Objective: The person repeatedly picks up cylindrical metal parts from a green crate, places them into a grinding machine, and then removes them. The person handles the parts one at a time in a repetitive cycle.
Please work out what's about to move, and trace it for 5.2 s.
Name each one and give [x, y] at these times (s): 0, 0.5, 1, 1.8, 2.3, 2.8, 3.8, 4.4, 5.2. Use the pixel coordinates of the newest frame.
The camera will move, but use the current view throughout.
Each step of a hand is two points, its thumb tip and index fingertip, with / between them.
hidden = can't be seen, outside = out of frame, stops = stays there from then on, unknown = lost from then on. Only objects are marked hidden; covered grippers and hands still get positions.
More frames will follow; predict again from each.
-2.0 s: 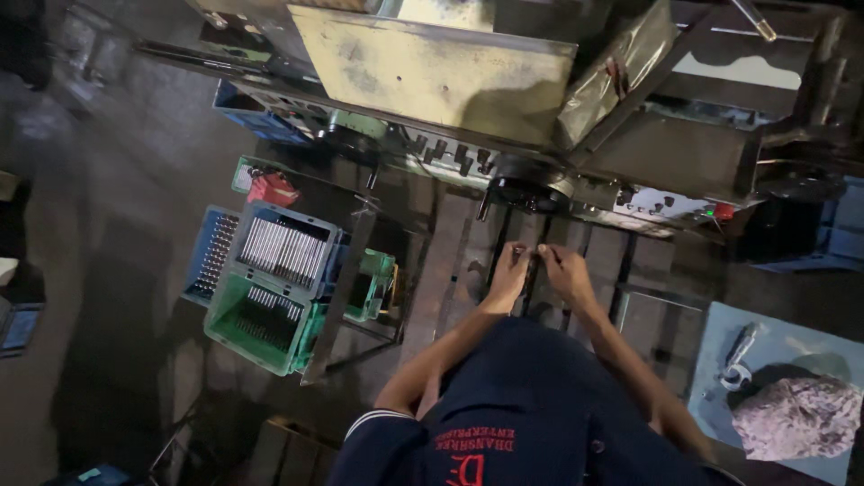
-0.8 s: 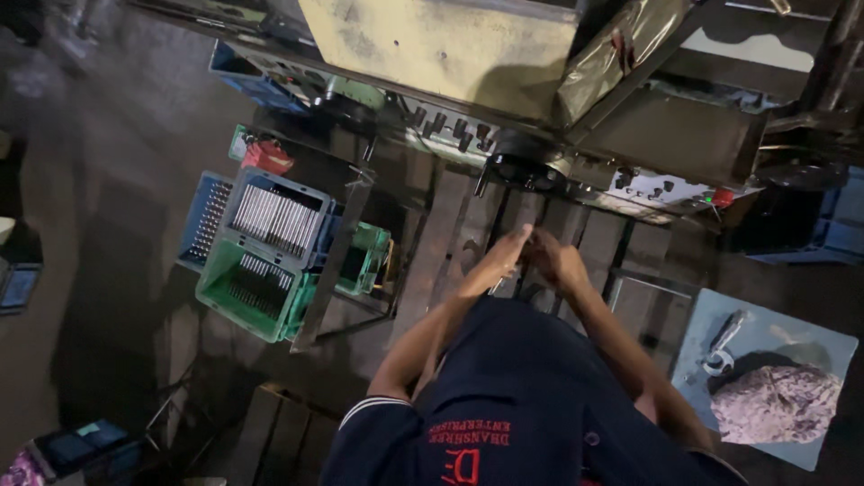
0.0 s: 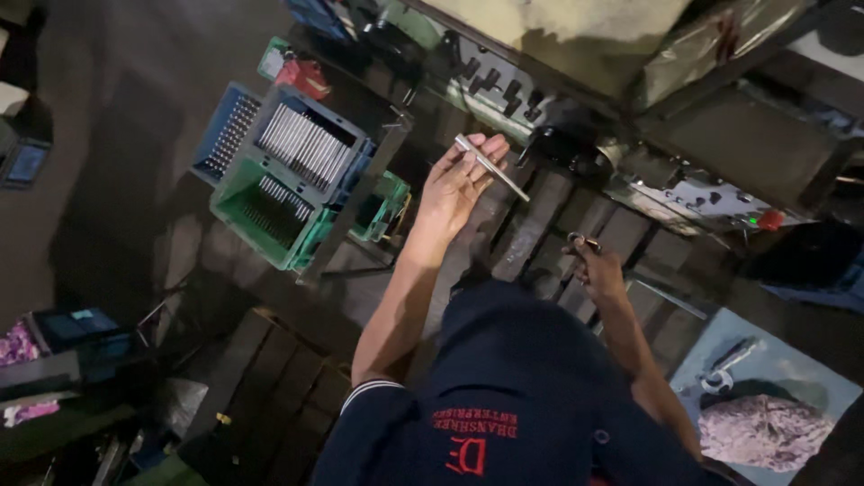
steel rod: [491, 167] [404, 182] [280, 140] hidden hidden hidden hidden hidden hidden
steel rod: hidden hidden hidden hidden [281, 239] [426, 236] [510, 225] [516, 205] [538, 239]
metal drive dog clamp: [575, 242] [536, 246] [503, 286] [500, 289] [496, 295] [493, 246] [522, 206] [520, 196] [538, 229]
small hex key: [591, 244] [549, 246] [513, 288] [509, 292] [506, 296] [489, 242] [539, 212] [541, 207] hidden
left hand: [467, 154]/[480, 140] [386, 169]/[393, 160] [286, 141]/[284, 135] [281, 215]/[283, 209] [286, 232]/[282, 221] [417, 230]/[426, 235] [509, 202]/[511, 220] [505, 197]/[531, 198] [525, 240]/[556, 216]
right hand: [580, 240]/[572, 239] [537, 244]/[533, 244] [499, 286]/[500, 289] [495, 288]/[498, 291] [493, 293]/[499, 295] [490, 252]/[495, 243] [554, 210]/[542, 224] [550, 206]/[547, 226] [554, 213]/[544, 244]

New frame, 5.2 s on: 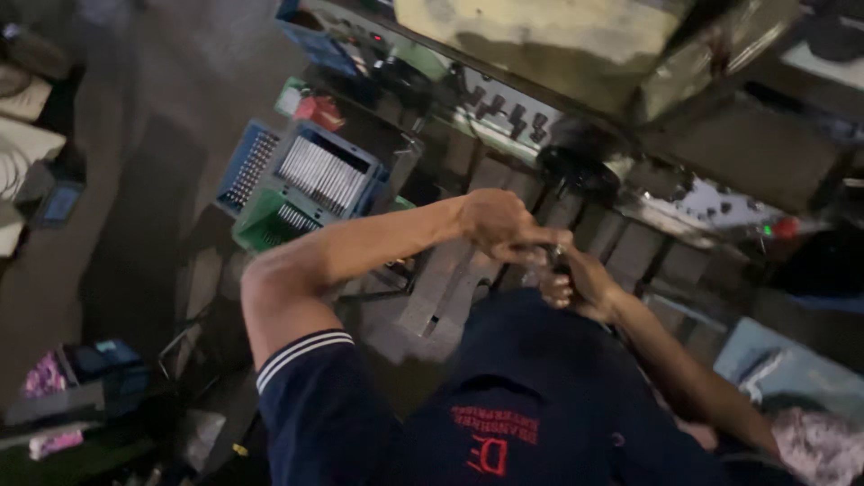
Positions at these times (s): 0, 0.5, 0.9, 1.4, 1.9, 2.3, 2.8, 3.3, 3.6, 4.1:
steel rod: [556, 259] [408, 278] [389, 340] [388, 355] [372, 349] [406, 349] [430, 252] outside outside outside
metal drive dog clamp: [556, 250] [404, 252] [389, 336] [386, 351] [370, 343] [404, 342] [420, 235] outside outside outside
left hand: [544, 259]/[575, 237] [432, 246]/[434, 261] [405, 307]/[410, 320] [416, 349]/[415, 360] [408, 324]/[409, 333] [429, 347]/[425, 353] [438, 237]/[442, 237] outside outside outside
right hand: [571, 235]/[561, 266] [605, 237]/[599, 254] [578, 266]/[587, 282] [573, 268]/[585, 282] [559, 276]/[573, 288] [588, 278]/[597, 293] [614, 287]/[608, 303] outside/[854, 71] [844, 58]/[847, 63] [839, 52]/[826, 63]

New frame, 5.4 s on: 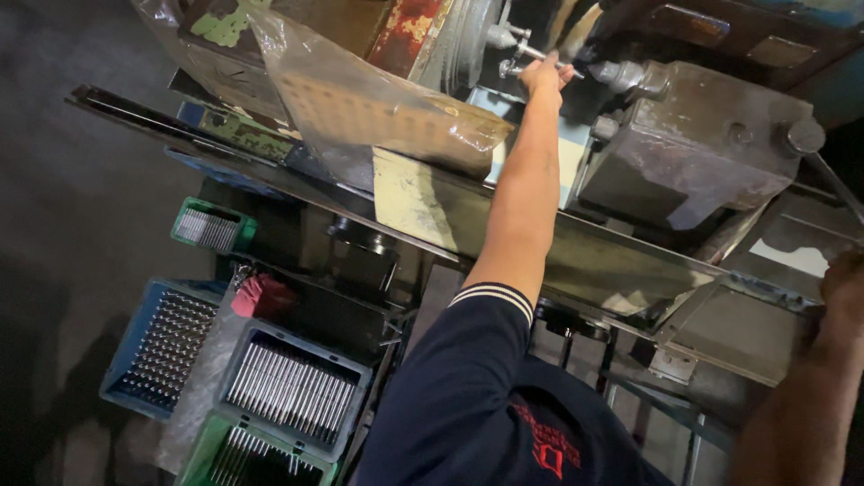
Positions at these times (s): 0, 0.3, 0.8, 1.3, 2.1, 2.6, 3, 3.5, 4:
steel rod: [547, 59] [550, 60] [549, 43] [553, 39] [553, 39] hidden hidden hidden hidden
steel rod: [524, 73] [524, 73] [517, 62] [513, 72] [638, 287] [639, 442] [619, 442] [626, 452] outside
metal drive dog clamp: [506, 69] [505, 69] [500, 60] [493, 71] [630, 233] [640, 426] [617, 426] [627, 438] [629, 446]
small hex key: hidden hidden hidden hidden hidden [617, 377] [613, 398] [608, 397] hidden
long steel tailstock lever: [840, 189] [842, 194] [841, 189] [858, 205] [858, 205] [858, 205] [858, 205] [858, 205] hidden
left hand: [556, 43]/[557, 51] [556, 44]/[558, 50] [547, 25]/[545, 30] [519, 35]/[525, 34] [603, 225]/[606, 205] [600, 412]/[604, 389] [590, 388]/[584, 381] [598, 397]/[589, 385] [597, 389]/[583, 378]
right hand: [834, 200]/[826, 221] [831, 221]/[824, 239] [839, 254]/[844, 247] [804, 370]/[777, 371] [665, 363]/[648, 348] [632, 380]/[612, 371] [628, 398]/[615, 391] [618, 399]/[609, 403] [618, 400]/[607, 410]

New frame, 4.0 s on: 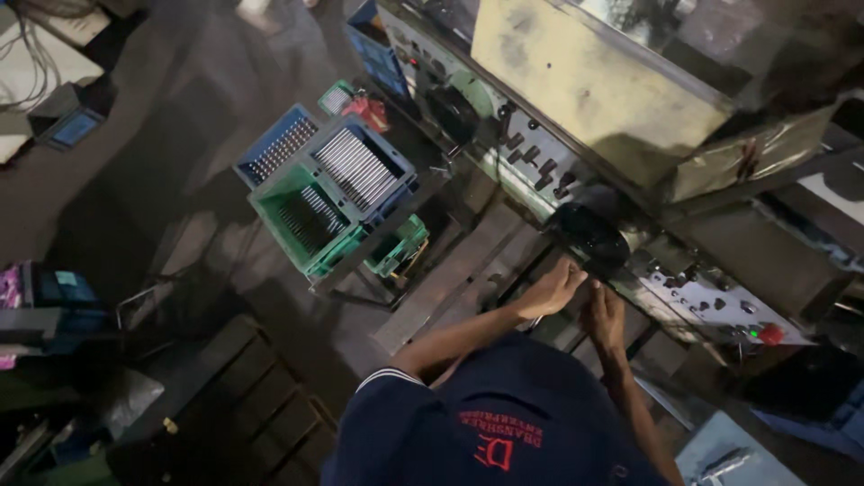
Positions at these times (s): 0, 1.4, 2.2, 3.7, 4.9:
steel rod: [545, 311] [402, 222] [350, 173] hidden hidden
steel rod: hidden hidden hidden [364, 260] [427, 245]
metal drive dog clamp: [583, 277] [546, 340] hidden [478, 311] [431, 242]
left hand: [582, 275]/[574, 269] [400, 227]/[403, 220] [351, 177]/[354, 176] [368, 245]/[379, 247] [425, 238]/[446, 242]
right hand: [597, 283]/[584, 296] [540, 328]/[546, 324] [529, 458]/[535, 441] [475, 314]/[484, 310] [456, 253]/[437, 275]

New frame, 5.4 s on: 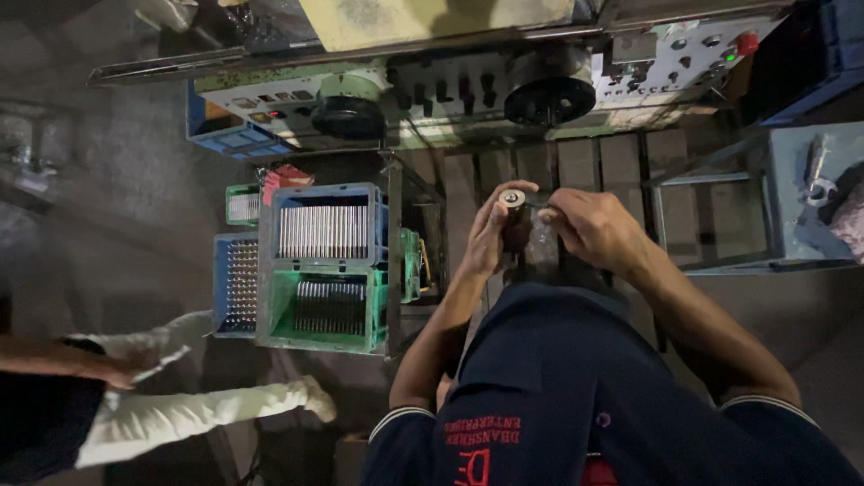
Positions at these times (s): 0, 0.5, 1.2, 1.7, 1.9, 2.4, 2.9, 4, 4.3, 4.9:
steel rod: [512, 201] [517, 200] [523, 207] [461, 277] [458, 290] [454, 277] [454, 285] [408, 282] [396, 281] [410, 279]
metal drive dog clamp: [512, 198] [517, 197] [523, 206] [450, 264] [446, 275] [443, 263] [445, 273] [397, 268] [383, 267] [400, 264]
small hex key: [536, 205] [540, 203] [561, 194] hidden hidden hidden hidden hidden hidden hidden
left hand: [499, 204]/[529, 189] [500, 207]/[526, 194] [529, 234]/[528, 195] [464, 255]/[469, 262] [463, 269]/[462, 270] [461, 262]/[463, 265] [463, 269]/[465, 272] [420, 254]/[425, 260] [402, 264]/[406, 268] [419, 262]/[419, 263]
right hand: [540, 215]/[558, 215] [548, 212]/[555, 217] [572, 187]/[562, 210] [651, 243]/[643, 253] [648, 257]/[642, 269] [632, 242]/[628, 253] [641, 260]/[635, 270] [604, 209]/[600, 217] [620, 173]/[619, 178] [660, 231]/[659, 230]

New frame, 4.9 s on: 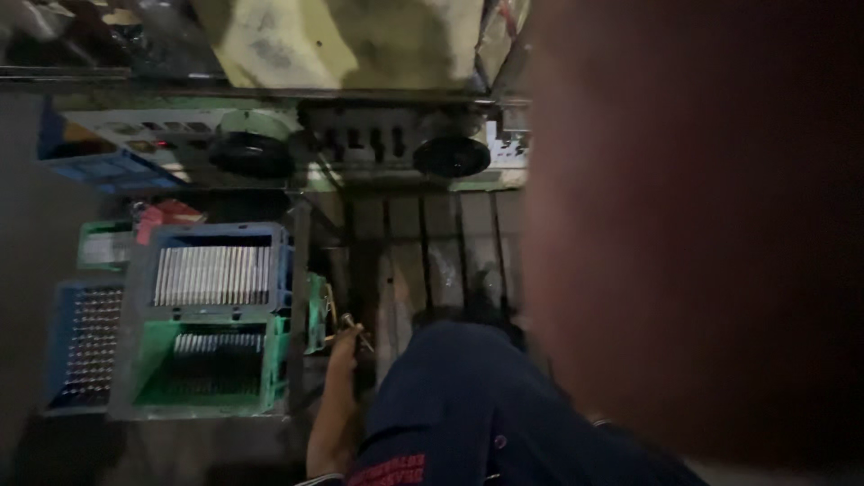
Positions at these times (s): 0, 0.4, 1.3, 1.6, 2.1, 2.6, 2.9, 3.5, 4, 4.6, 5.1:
steel rod: [359, 335] [381, 335] [397, 328] [399, 314] [426, 198] outside outside outside stops
metal drive dog clamp: [347, 320] [372, 321] [384, 313] [385, 301] [404, 179] outside outside outside stops
left hand: [367, 315]/[366, 316] [393, 313]/[397, 318] [400, 313]/[403, 319] [400, 298]/[403, 305] [422, 192]/[428, 191] outside outside outside outside outside outside
right hand: [582, 261]/[581, 260] [546, 293]/[543, 304] [558, 283]/[554, 292] [554, 268]/[549, 276] [612, 90]/[602, 102] outside outside outside outside outside outside

